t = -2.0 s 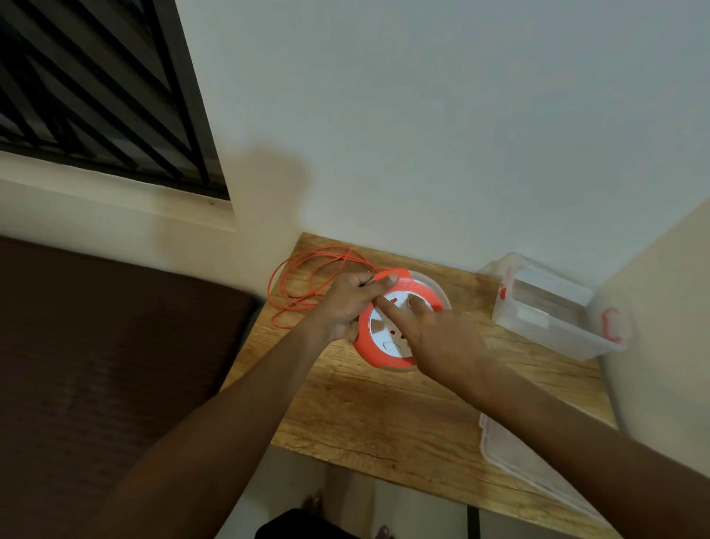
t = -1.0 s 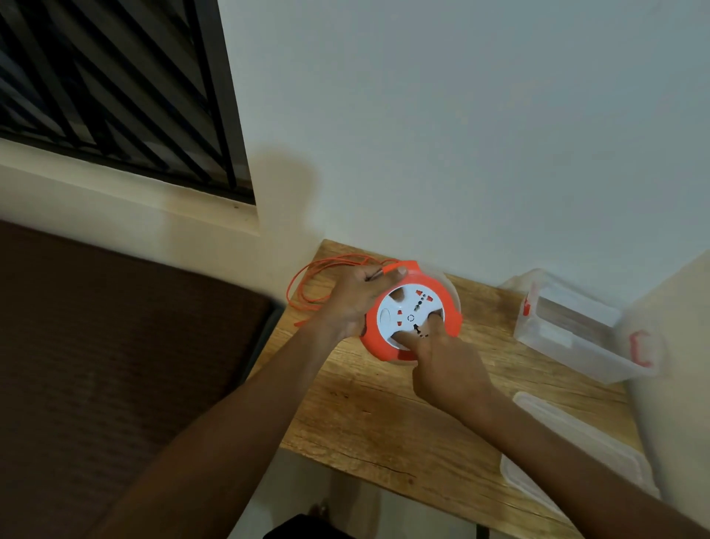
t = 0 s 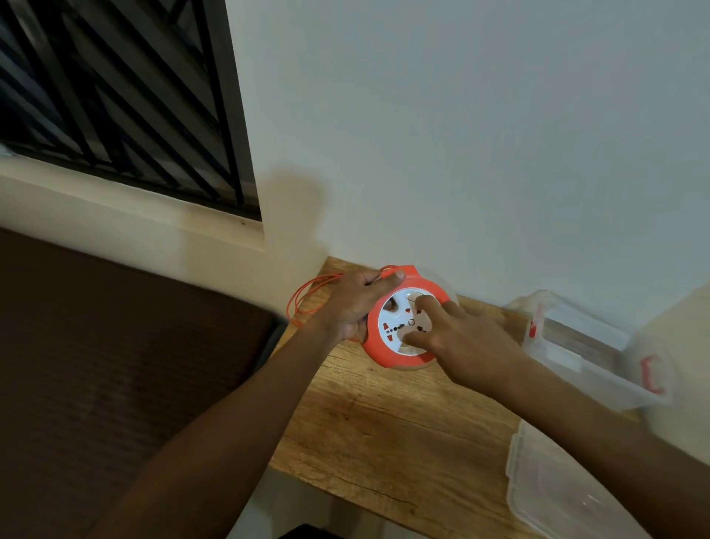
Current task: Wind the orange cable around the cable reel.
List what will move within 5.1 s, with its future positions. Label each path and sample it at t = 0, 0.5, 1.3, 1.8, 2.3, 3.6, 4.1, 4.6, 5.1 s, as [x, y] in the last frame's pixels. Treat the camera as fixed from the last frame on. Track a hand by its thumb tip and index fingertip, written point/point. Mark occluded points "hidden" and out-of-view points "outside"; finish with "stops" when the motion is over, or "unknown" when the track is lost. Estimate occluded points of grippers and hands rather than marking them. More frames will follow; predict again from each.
orange and white extension cable reel: [408, 318] [409, 333] [411, 355] [419, 363] [434, 328] [432, 345] [444, 320] [444, 287] [444, 292]
left hand: [404, 273]/[396, 291] [412, 292]/[409, 305] [430, 318]/[425, 325] [435, 326]/[428, 331] [421, 288]/[422, 299] [432, 303]/[429, 314] [449, 279]/[445, 298] [427, 249]/[423, 272] [433, 251]/[429, 268]
right hand: [435, 345]/[402, 328] [429, 360]/[404, 345] [445, 377]/[407, 353] [430, 385]/[404, 371] [440, 356]/[407, 310] [475, 389]/[447, 368] [456, 350]/[421, 324] [440, 269]/[454, 259] [463, 334]/[446, 317]

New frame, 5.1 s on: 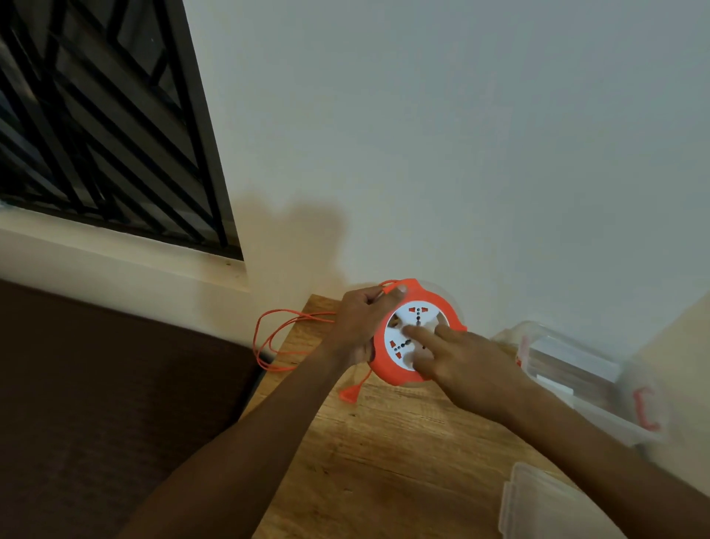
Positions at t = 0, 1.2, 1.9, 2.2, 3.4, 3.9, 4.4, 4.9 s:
orange and white extension cable reel: [416, 332] [437, 332] [426, 349] [424, 341] [414, 359] [416, 351] [418, 338] [412, 320]
left hand: [401, 291]/[401, 307] [423, 289]/[402, 321] [426, 304]/[422, 320] [421, 295]/[422, 310] [421, 312]/[420, 327] [410, 304]/[411, 321] [415, 288]/[416, 301] [413, 277]/[405, 292]
right hand: [438, 376]/[419, 359] [420, 339]/[446, 302] [463, 389]/[446, 372] [461, 380]/[446, 363] [442, 391]/[418, 379] [429, 372]/[388, 337] [415, 362]/[395, 313] [390, 329]/[420, 292]

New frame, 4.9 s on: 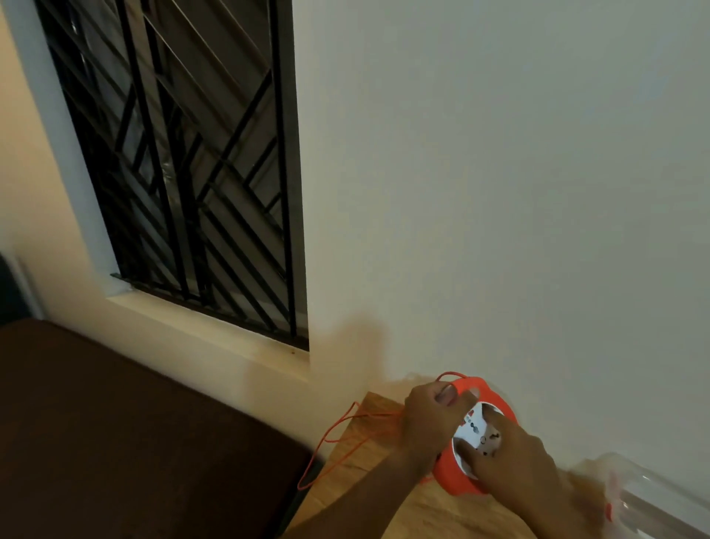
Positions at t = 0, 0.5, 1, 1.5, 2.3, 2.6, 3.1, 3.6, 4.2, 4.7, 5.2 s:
orange and white extension cable reel: [475, 433] [477, 435] [486, 450] [484, 444] [513, 411] [496, 427] [498, 454] [489, 439] [503, 419] [504, 403] [502, 442]
left hand: [475, 388]/[467, 403] [475, 385]/[470, 406] [499, 396]/[487, 413] [510, 394]/[496, 410] [493, 365]/[496, 379] [480, 377]/[483, 392] [504, 398]/[497, 424] [513, 392]/[502, 406] [497, 368]/[501, 385] [482, 358]/[488, 368] [510, 392]/[503, 412]
right hand: [453, 440]/[482, 404] [511, 510]/[485, 464] [527, 520]/[507, 498] [524, 494]/[492, 469] [499, 437]/[491, 384] [506, 447]/[496, 403] [537, 521]/[515, 486] [507, 482]/[470, 443] [518, 454]/[477, 408] [500, 399]/[515, 374] [521, 485]/[497, 463]

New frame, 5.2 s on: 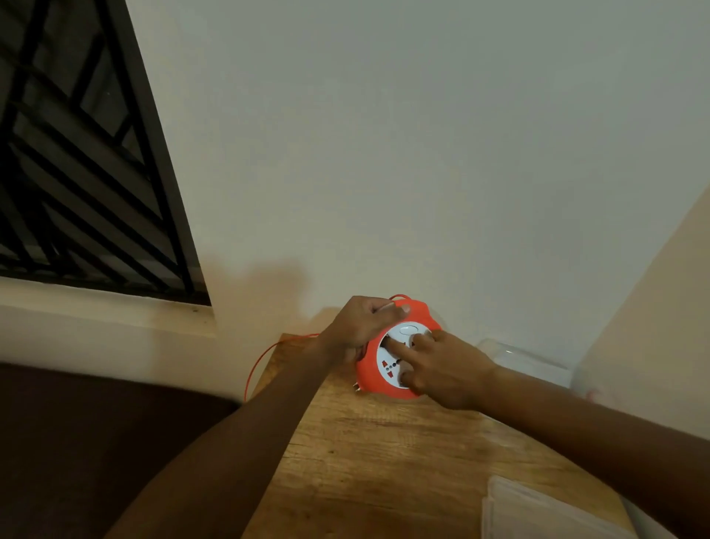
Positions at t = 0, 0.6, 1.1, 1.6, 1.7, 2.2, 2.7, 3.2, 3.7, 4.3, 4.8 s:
orange and white extension cable reel: [401, 350] [381, 355] [396, 329] [388, 340] [392, 337] [390, 334] [392, 312] [382, 325] [376, 347] [376, 341] [379, 330]
left hand: [404, 306]/[401, 324] [395, 305]/[390, 320] [375, 298]/[384, 312] [373, 303]/[376, 315] [374, 298]/[380, 313] [390, 287]/[391, 301] [366, 276]/[373, 281] [362, 285]/[368, 292] [374, 308]/[374, 320] [367, 300]/[367, 318] [372, 287]/[375, 295]
right hand: [417, 382]/[397, 369] [388, 381]/[363, 359] [381, 339]/[393, 302] [411, 351]/[399, 330] [420, 369]/[398, 358] [411, 358]/[387, 347] [388, 288]/[389, 290] [404, 354]/[385, 332] [388, 369]/[355, 359] [377, 339]/[383, 322] [413, 370]/[390, 358]

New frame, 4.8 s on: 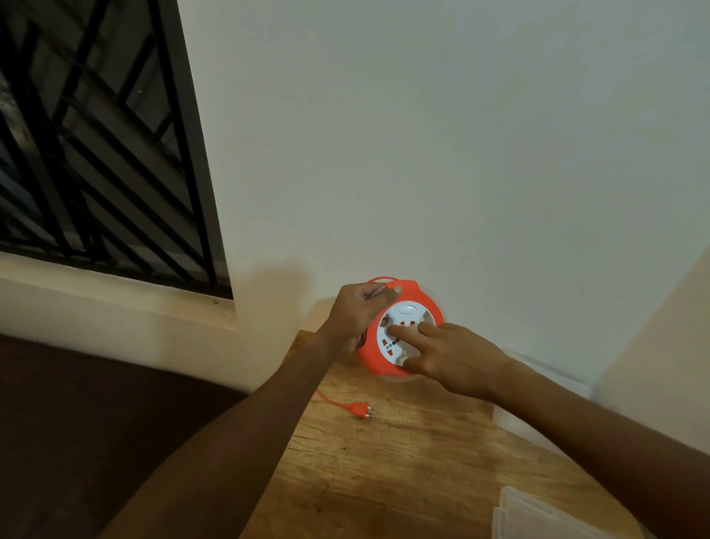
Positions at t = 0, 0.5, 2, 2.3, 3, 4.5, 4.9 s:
orange and white extension cable reel: [401, 329] [403, 317] [397, 329] [391, 334] [404, 329] [408, 331] [405, 308]
left hand: [396, 286]/[397, 294] [403, 275]/[405, 276] [408, 292]/[405, 295] [412, 292]/[403, 305] [409, 286]/[407, 303] [405, 288]/[406, 309] [392, 268]/[392, 290]
right hand: [433, 370]/[410, 357] [415, 345]/[384, 315] [411, 352]/[394, 346] [411, 353]/[386, 350] [415, 359]/[388, 333] [396, 345]/[393, 302] [389, 314]/[396, 274]

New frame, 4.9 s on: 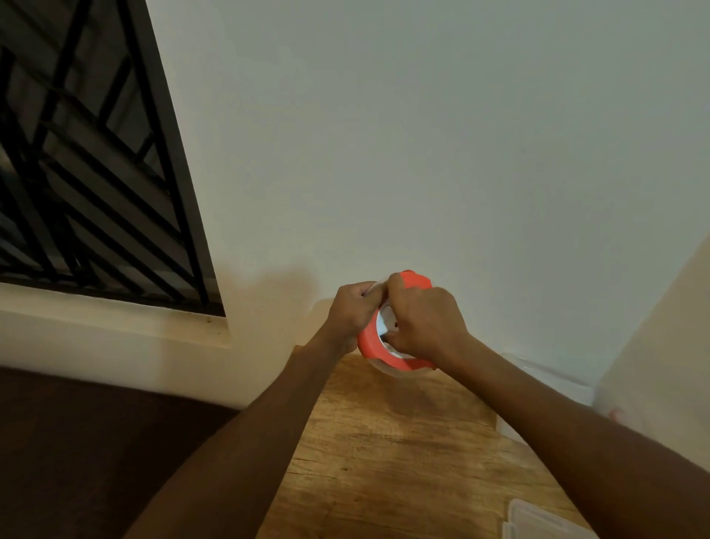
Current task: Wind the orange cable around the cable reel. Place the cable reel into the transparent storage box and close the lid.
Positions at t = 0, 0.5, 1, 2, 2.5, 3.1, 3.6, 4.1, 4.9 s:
orange and white extension cable reel: [399, 322] [417, 339] [415, 339] [392, 350] [395, 352] [402, 333] [408, 344] [435, 289] [410, 274]
left hand: [383, 281]/[386, 304] [394, 303]/[399, 314] [397, 306]/[402, 318] [386, 308]/[388, 322] [395, 305]/[397, 320] [381, 302]/[386, 311] [382, 309]/[387, 320] [403, 248]/[412, 259] [400, 238]/[389, 258]
right hand: [383, 330]/[388, 288] [391, 332]/[413, 304] [420, 323]/[431, 331] [407, 380]/[372, 363] [410, 377]/[377, 358] [397, 350]/[388, 310] [401, 367]/[409, 330] [459, 311]/[486, 290] [445, 290]/[459, 264]

